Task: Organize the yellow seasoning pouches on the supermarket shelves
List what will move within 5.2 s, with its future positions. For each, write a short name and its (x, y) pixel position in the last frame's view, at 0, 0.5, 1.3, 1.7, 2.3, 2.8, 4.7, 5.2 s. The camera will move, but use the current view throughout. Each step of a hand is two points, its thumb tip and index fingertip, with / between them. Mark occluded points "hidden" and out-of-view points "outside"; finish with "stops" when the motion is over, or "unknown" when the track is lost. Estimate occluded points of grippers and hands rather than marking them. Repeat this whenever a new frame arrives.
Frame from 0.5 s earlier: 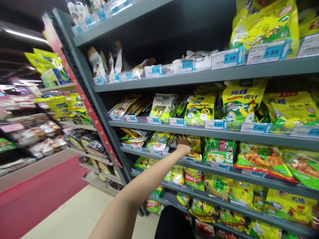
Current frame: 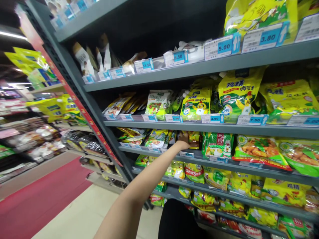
green seasoning pouch with chicken mascot: hidden (223, 208) (178, 161) (199, 143) (218, 144) (214, 143) (216, 146) (216, 146)
left hand: (196, 146)/(188, 134) (221, 231)/(215, 203) (176, 165)/(174, 168) (197, 142)/(194, 141) (216, 137)/(213, 135) (214, 148)/(211, 142) (187, 149)/(192, 147) (165, 140)/(152, 134)

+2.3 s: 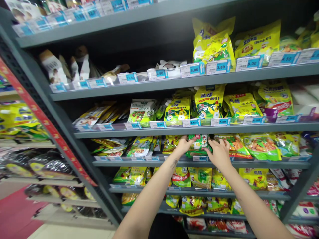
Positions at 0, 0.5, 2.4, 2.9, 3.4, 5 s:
left hand: (196, 137)/(194, 136) (195, 147)/(193, 142) (172, 153)/(176, 151) (150, 146)/(134, 142) (147, 147)/(138, 145) outside/(227, 238)
right hand: (207, 147)/(208, 141) (206, 153)/(201, 139) unknown

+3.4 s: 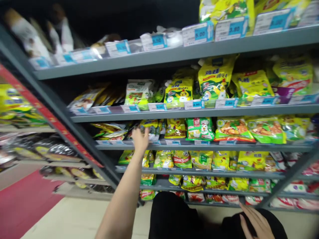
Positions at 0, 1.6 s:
left hand: (149, 131)/(139, 129) (222, 211)/(225, 209)

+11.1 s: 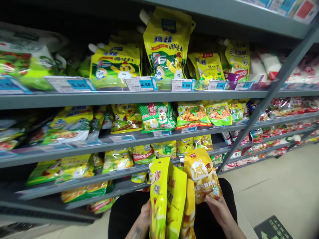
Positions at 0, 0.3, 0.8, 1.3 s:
bunch of yellow seasoning pouches: (177, 196) (180, 186) (186, 191) (189, 194)
left hand: (154, 194)/(160, 198) (167, 187)/(178, 183) (179, 193)/(180, 187) (180, 199)/(176, 186)
right hand: (207, 196)/(206, 182) (200, 214)/(202, 184) (210, 222)/(208, 186) (209, 220)/(206, 206)

